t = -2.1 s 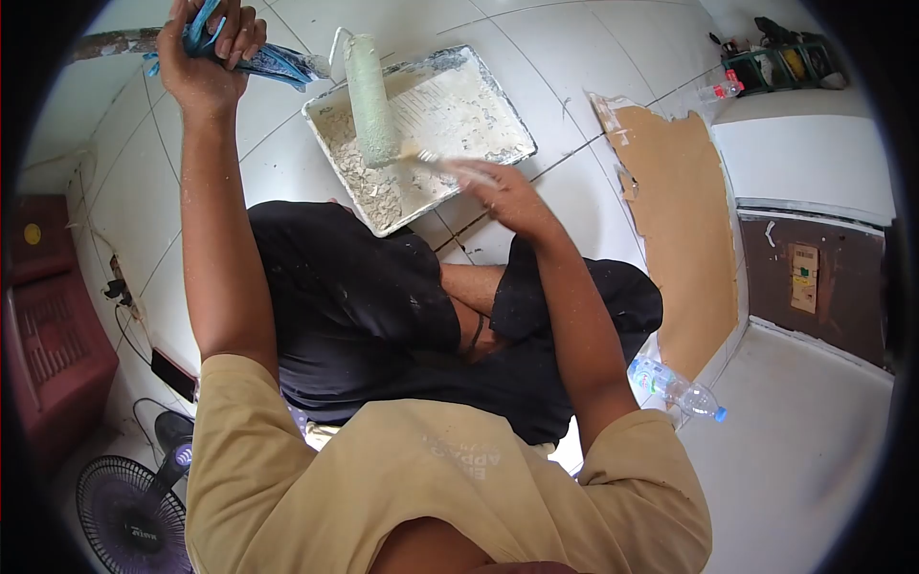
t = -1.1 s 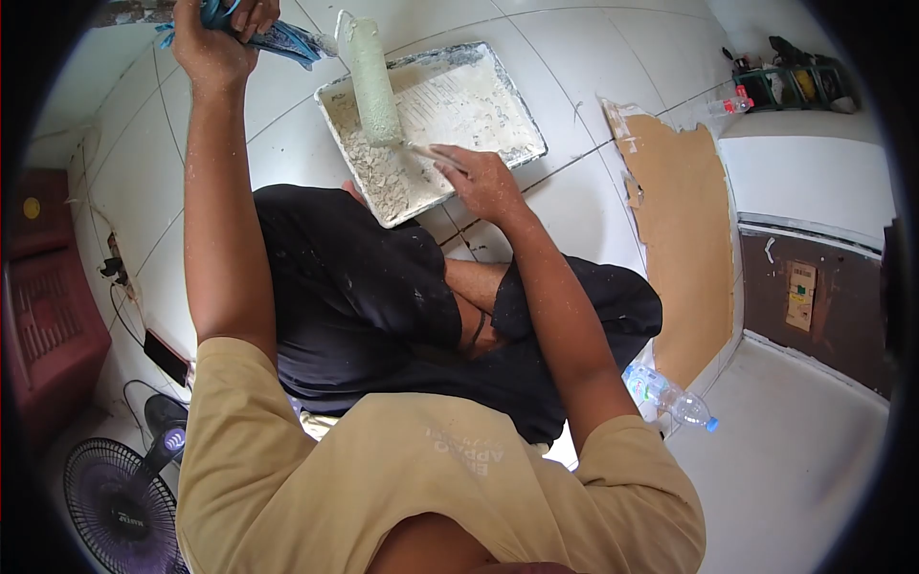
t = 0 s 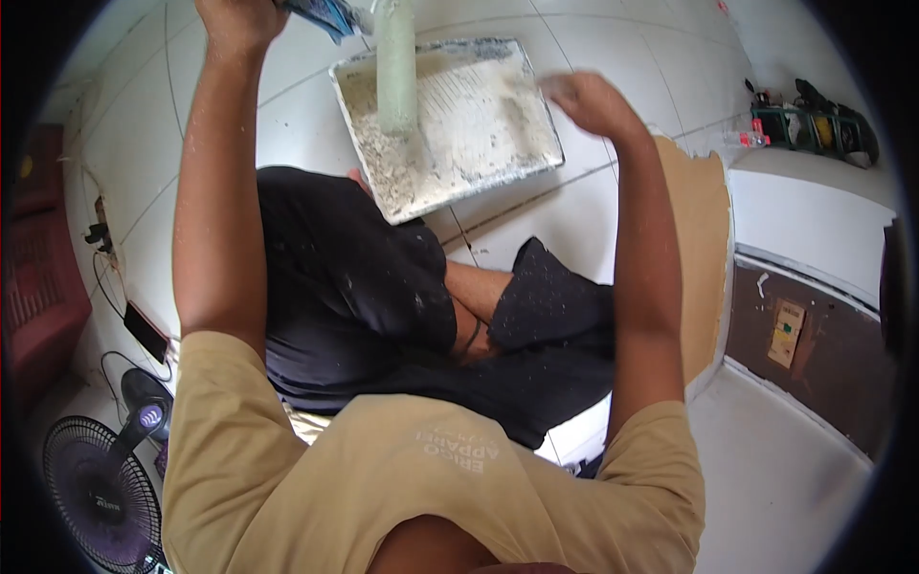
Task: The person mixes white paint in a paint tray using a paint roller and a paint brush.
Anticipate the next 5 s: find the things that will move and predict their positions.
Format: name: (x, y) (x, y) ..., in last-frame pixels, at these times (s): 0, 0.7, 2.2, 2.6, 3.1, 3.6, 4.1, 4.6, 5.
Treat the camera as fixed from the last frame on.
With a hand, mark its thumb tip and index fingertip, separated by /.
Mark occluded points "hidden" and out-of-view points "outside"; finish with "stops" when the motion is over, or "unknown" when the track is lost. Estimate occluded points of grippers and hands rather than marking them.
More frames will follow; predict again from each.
paint roller on long pole: (395, 69) (357, 93) (440, 174) (435, 173) (445, 161) (452, 166) (456, 166) (450, 164) (443, 169)
paint brush: (528, 89) (531, 127) (547, 136) (618, 119) (556, 131) (575, 134) (703, 163) (690, 211) (474, 178)
paint-covered tray: (448, 126) (448, 125) (491, 125) stops
left hand: outside outside outside/(454, 12) outside/(422, 17) outside/(405, 18) outside/(404, 24) outside/(379, 22) outside/(398, 10) outside/(410, 12)
right hand: (547, 89)/(539, 79) (545, 127)/(550, 124) (554, 159)/(562, 161) (610, 160)/(603, 161) (564, 142)/(558, 146) (584, 147)/(581, 150) (667, 177)/(642, 176) (627, 218)/(610, 205) (492, 232)/(496, 234)

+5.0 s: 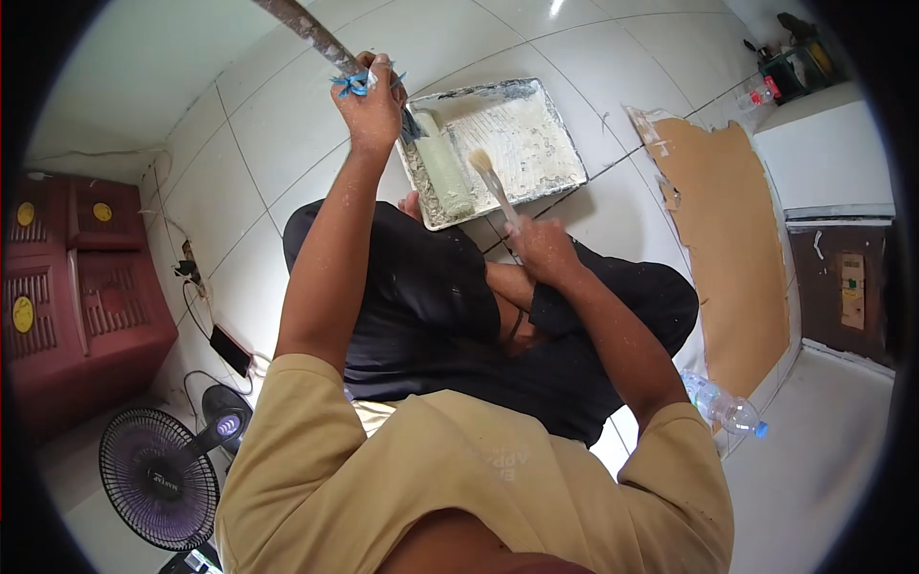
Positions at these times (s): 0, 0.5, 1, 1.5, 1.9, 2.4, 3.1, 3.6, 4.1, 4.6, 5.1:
paint roller on long pole: (442, 168) (437, 151) (433, 141) (432, 145) (437, 147) (441, 143) (455, 136) (468, 134) stops
paint brush: (494, 187) (673, 191) (536, 167) (583, 121) (555, 165) (545, 159) (564, 132) (593, 37) (550, 97) (743, 93) (591, 115)
left hand: (386, 54)/(390, 71) (379, 36)/(380, 47) (382, 22)/(385, 39) (405, 18)/(407, 34) (409, 18)/(409, 38) (406, 23)/(407, 37) (473, 25)/(464, 38) (471, 22)/(464, 33) (473, 23)/(467, 32) (418, 27)/(414, 43) (392, 31)/(387, 51)
right hand: (518, 228)/(524, 231) (606, 169)/(599, 166) (544, 202)/(555, 209) (564, 176)/(572, 186) (559, 203)/(570, 215) (549, 196)/(564, 213) (587, 143)/(587, 146) (575, 100)/(576, 113) (565, 107)/(570, 123) (674, 87)/(659, 94) (602, 139)/(603, 158)

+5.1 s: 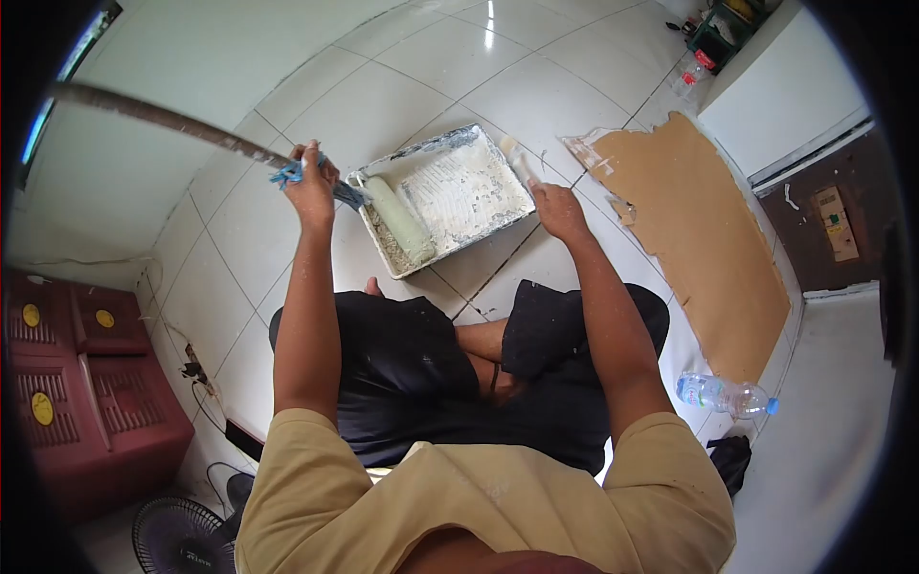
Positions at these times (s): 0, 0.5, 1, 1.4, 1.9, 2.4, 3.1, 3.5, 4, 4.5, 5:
paint brush: (518, 162) (486, 133) (505, 102) (553, 103) (486, 154) (467, 151) (457, 163) (499, 127) (459, 175) (457, 174) (460, 193)
left hand: (314, 142)/(314, 161) (321, 136)/(323, 154) (322, 136)/(327, 148) (317, 136)/(322, 152) (325, 131)/(326, 150) (327, 129)/(330, 147) (325, 130)/(327, 148) (329, 130)/(331, 149) (327, 138)/(329, 148) (345, 127)/(347, 143) (346, 132)/(351, 142)
right hand: (533, 183)/(541, 200) (501, 169)/(511, 177) (504, 160)/(506, 172) (508, 146)/(506, 150) (490, 194)/(501, 197) (487, 184)/(492, 187) (474, 190)/(486, 195) (511, 170)/(506, 180) (482, 204)/(489, 207) (479, 208)/(490, 202) (475, 213)/(488, 216)

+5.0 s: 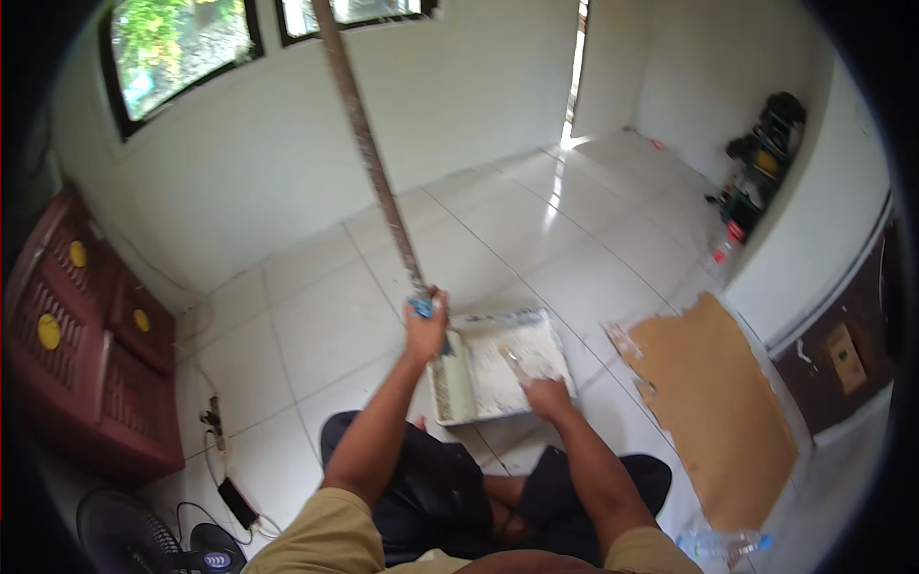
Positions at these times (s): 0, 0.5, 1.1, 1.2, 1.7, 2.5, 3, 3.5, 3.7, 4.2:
paint roller on long pole: (457, 377) (447, 384) (452, 385) (449, 389) (449, 395) (448, 379) (455, 383) stops
paint brush: (513, 363) (513, 364) (530, 339) (525, 333) (524, 320) (527, 354) (528, 333) (574, 327) (565, 310) (591, 309)
left hand: (441, 292)/(442, 301) (439, 294)/(437, 310) (447, 306)/(446, 321) (445, 299)/(444, 311) (450, 312)/(446, 325) (435, 289)/(435, 293) (475, 295)/(469, 307) (467, 292)/(462, 307) (464, 293)/(459, 306) (459, 291)/(455, 303)
right hand: (522, 382)/(531, 387) (523, 375)/(530, 382) (527, 377)/(533, 383) (535, 365)/(537, 368) (527, 377)/(534, 377) (536, 375)/(541, 386) (538, 365)/(541, 374) (554, 360)/(558, 367) (558, 353)/(558, 362) (578, 344)/(577, 358)

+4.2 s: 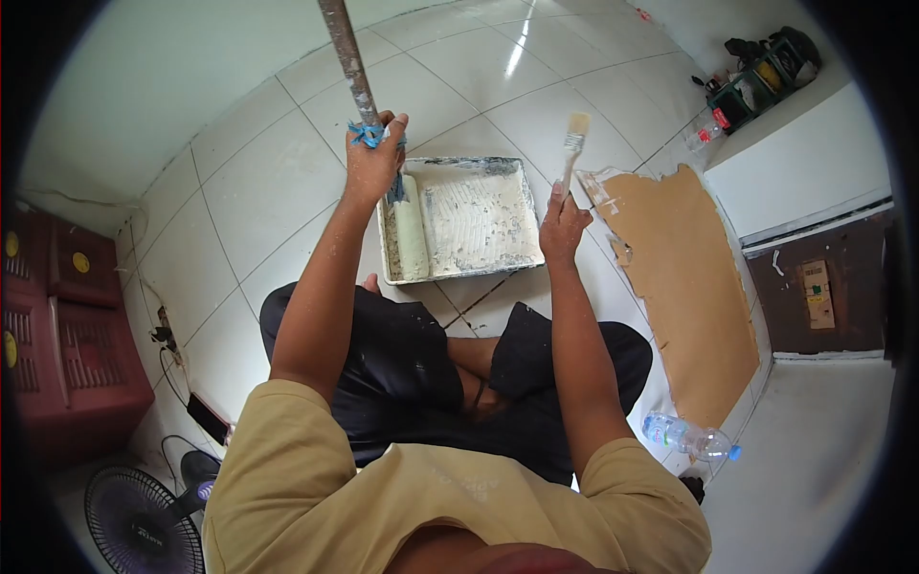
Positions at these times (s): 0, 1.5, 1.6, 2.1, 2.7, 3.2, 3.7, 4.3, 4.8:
paint brush: (572, 151) (537, 163) (583, 124) (556, 182) (537, 181) (525, 176) (601, 157) (458, 129) (481, 65)
left hand: (408, 117)/(403, 133) (389, 120)/(392, 131) (385, 121)/(389, 128) (377, 122)/(381, 125) (395, 114)/(397, 124) (414, 122)/(413, 136) (401, 123)/(401, 128) (395, 124)/(397, 134) (378, 121)/(378, 139)
right hand: (555, 189)/(552, 205) (528, 174)/(537, 191) (546, 157)/(548, 180) (557, 216)/(554, 237) (546, 188)/(550, 203) (525, 188)/(533, 203) (566, 201)/(561, 221) (441, 185)/(448, 191) (449, 102)/(447, 111)

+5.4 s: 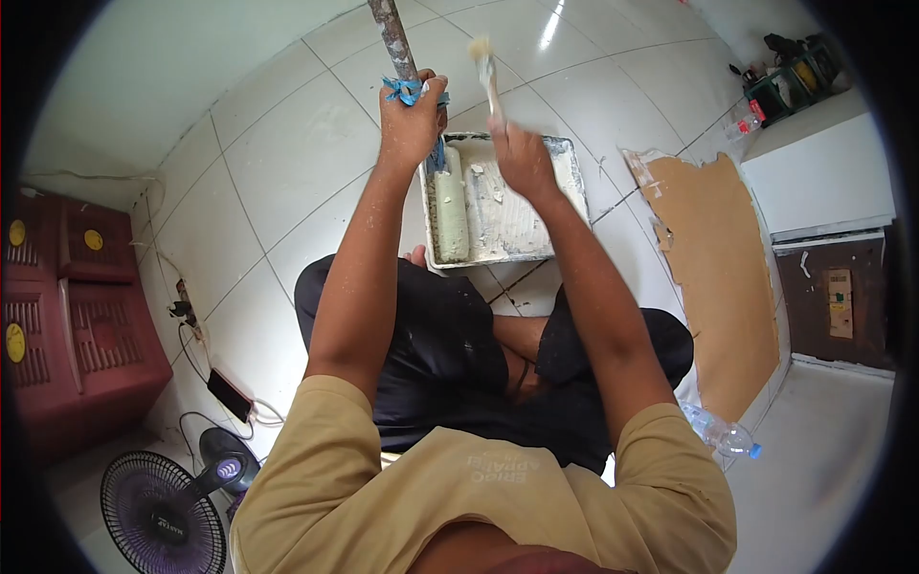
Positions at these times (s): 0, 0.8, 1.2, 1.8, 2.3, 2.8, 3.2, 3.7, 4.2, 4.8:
paint roller on long pole: (451, 207) (444, 209) (458, 203) (408, 188) (395, 185) (401, 191) (397, 195) (401, 200) (399, 201) (435, 232)
paint brush: (488, 77) (509, 156) (500, 175) (430, 127) (426, 128) (449, 108) (418, 133) (417, 13) (464, 41) (609, 192)
left hand: (444, 76)/(445, 90) (459, 74)/(455, 81) (441, 56)/(442, 71) (510, 128)/(494, 125) (495, 127)/(480, 129) (501, 121)/(486, 119) (494, 120)/(480, 126) (503, 126)/(492, 130) (502, 123)/(485, 128) (460, 92)/(450, 108)
right hand: (492, 132)/(498, 129) (514, 201)/(523, 219) (512, 214)/(518, 230) (484, 106)/(479, 106) (466, 140)/(465, 129) (507, 144)/(505, 136) (463, 117)/(461, 103) (446, 73)/(440, 63) (496, 115)/(494, 109) (586, 271)/(580, 258)

